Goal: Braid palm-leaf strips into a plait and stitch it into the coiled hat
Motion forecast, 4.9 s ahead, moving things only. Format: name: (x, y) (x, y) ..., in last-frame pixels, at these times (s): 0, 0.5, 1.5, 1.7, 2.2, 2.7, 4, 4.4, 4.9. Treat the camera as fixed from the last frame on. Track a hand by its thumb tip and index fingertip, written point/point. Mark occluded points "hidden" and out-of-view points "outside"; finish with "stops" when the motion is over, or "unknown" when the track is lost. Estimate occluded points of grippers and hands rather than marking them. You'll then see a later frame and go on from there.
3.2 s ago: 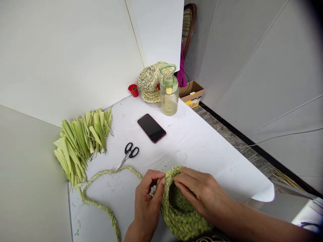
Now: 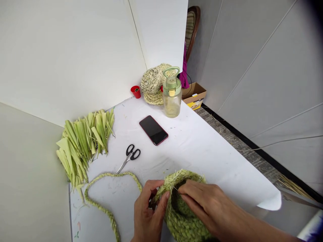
green coiled palm-leaf hat: (184, 208) (184, 209) (183, 210) (183, 210) (183, 211) (194, 219) (191, 199) (189, 194) (179, 189)
braided palm-leaf plait: (87, 189) (88, 189) (87, 189) (88, 189) (86, 192) (84, 194) (88, 191) (89, 189) (90, 182)
sewing needle with white thread: (176, 190) (176, 189) (173, 190) (172, 190) (173, 191) (167, 185) hidden (174, 161) (170, 165)
left hand: (164, 192)/(164, 185) (165, 187)/(165, 185) (164, 185)/(164, 186) (164, 186)/(165, 188) (164, 190)/(165, 188) (170, 195)/(170, 191) (166, 182)/(166, 178) (157, 181)/(155, 175) (146, 178)/(150, 176)
right hand: (184, 196)/(181, 205) (183, 196)/(183, 206) (179, 193)/(180, 205) (177, 193)/(179, 205) (183, 196)/(174, 195) (172, 181)/(173, 187) unknown

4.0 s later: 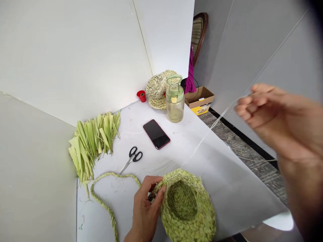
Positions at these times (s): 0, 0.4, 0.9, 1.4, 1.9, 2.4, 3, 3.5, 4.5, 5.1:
green coiled palm-leaf hat: (187, 205) (185, 200) (175, 194) (159, 198) (160, 199) (158, 205) (157, 205) (159, 203) (160, 205) (165, 205)
braided palm-leaf plait: (93, 186) (94, 185) (95, 179) (90, 181) (89, 182) (87, 185) stops
sewing needle with white thread: hidden (172, 166) (168, 169) (159, 172) (166, 177) (157, 187) (156, 186) (156, 186) (156, 183) (149, 176)
left hand: (164, 185)/(164, 181) (156, 184)/(155, 178) (145, 180)/(150, 179) (142, 182)/(143, 174) (148, 180)/(150, 177) (146, 181)/(148, 180) (146, 181)/(147, 179) (146, 184)/(147, 182) (147, 183)/(149, 183) (149, 184)/(153, 185)

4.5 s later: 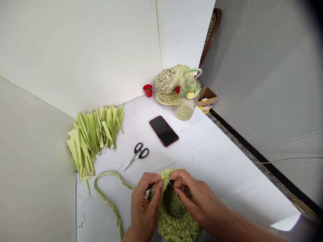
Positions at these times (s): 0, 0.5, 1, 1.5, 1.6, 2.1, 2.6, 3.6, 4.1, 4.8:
green coiled palm-leaf hat: (177, 207) (184, 208) (186, 207) (185, 205) (185, 206) (181, 210) (181, 209) (181, 207) (182, 207) (192, 215)
sewing needle with white thread: (170, 183) (164, 175) (220, 145) (265, 115) (218, 153) (174, 187) (173, 185) (170, 183) (172, 184) (170, 179)
left hand: (161, 182)/(163, 182) (164, 183)/(168, 185) (168, 185)/(169, 184) (163, 180)/(163, 176) (162, 180)/(162, 177) (165, 183)/(163, 181) (163, 182)/(161, 181) (161, 182)/(161, 183) (162, 180)/(161, 180) (172, 190)/(173, 187)
right hand: (176, 186)/(172, 186) (168, 177)/(167, 184) (221, 137)/(208, 146) (291, 136)/(253, 145) (225, 142)/(219, 149) (181, 191)/(187, 204) (179, 189)/(183, 201) (178, 189)/(172, 193) (178, 188)/(178, 195) (173, 178)/(171, 182)

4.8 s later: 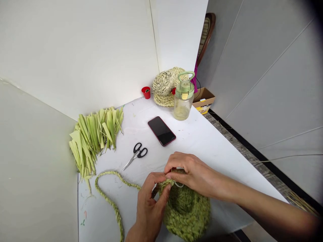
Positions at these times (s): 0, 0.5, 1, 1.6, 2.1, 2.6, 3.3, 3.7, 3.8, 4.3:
green coiled palm-leaf hat: (186, 207) (186, 205) (186, 204) (182, 202) (180, 202) (182, 203) stops
sewing needle with white thread: (166, 175) (205, 146) (238, 105) (174, 180) (170, 179) (171, 179) (172, 180) (169, 180) (169, 180) (172, 182)
left hand: (168, 185)/(169, 182) (165, 182)/(166, 183) (166, 182)/(168, 177) (164, 183)/(164, 178) (162, 183)/(162, 179) (163, 182)/(163, 180) (164, 183)/(164, 181) (165, 184)/(165, 182) (165, 183)/(164, 181) (162, 181)/(162, 180)
right hand: (168, 174)/(167, 177) (220, 126)/(208, 139) (248, 108)/(231, 119) (179, 183)/(176, 192) (177, 181)/(174, 191) (178, 183)/(175, 192) (179, 185)/(177, 193) (175, 181)/(171, 190) (175, 183)/(172, 190) (179, 183)/(175, 192)

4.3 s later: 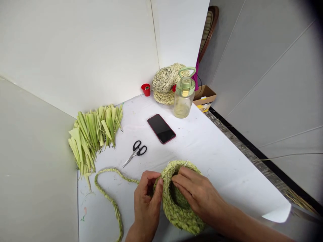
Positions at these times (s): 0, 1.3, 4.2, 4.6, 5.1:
sewing needle with white thread: (171, 179) (170, 177) (241, 138) (174, 176) (173, 176)
left hand: (161, 179)/(161, 178) (165, 183)/(168, 183) (162, 181)/(161, 175) stops
right hand: (178, 181)/(174, 190) (176, 181)/(169, 181) (223, 135)/(218, 135) (180, 180)/(185, 192) (179, 180)/(183, 192)

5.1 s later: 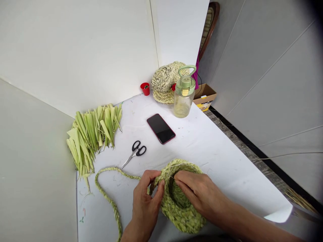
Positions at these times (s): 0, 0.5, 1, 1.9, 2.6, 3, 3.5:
green coiled palm-leaf hat: (182, 198) (182, 198) (183, 198) (184, 200) (183, 198) (183, 198) (179, 192)
sewing needle with white thread: (172, 177) (171, 176) (173, 177) (169, 178) (173, 181) (172, 181) (163, 169)
left hand: (161, 180)/(162, 176) (162, 180)/(165, 178) (160, 180)/(163, 177) (163, 182)/(166, 182) (162, 182)/(165, 179) (162, 182)/(166, 180) (163, 182)/(168, 182)
right hand: (178, 181)/(182, 194) (177, 179)/(179, 190) (179, 180)/(184, 192) (173, 178)/(175, 187) (181, 187)/(186, 197) (179, 186)/(185, 197) (174, 170)/(172, 174)

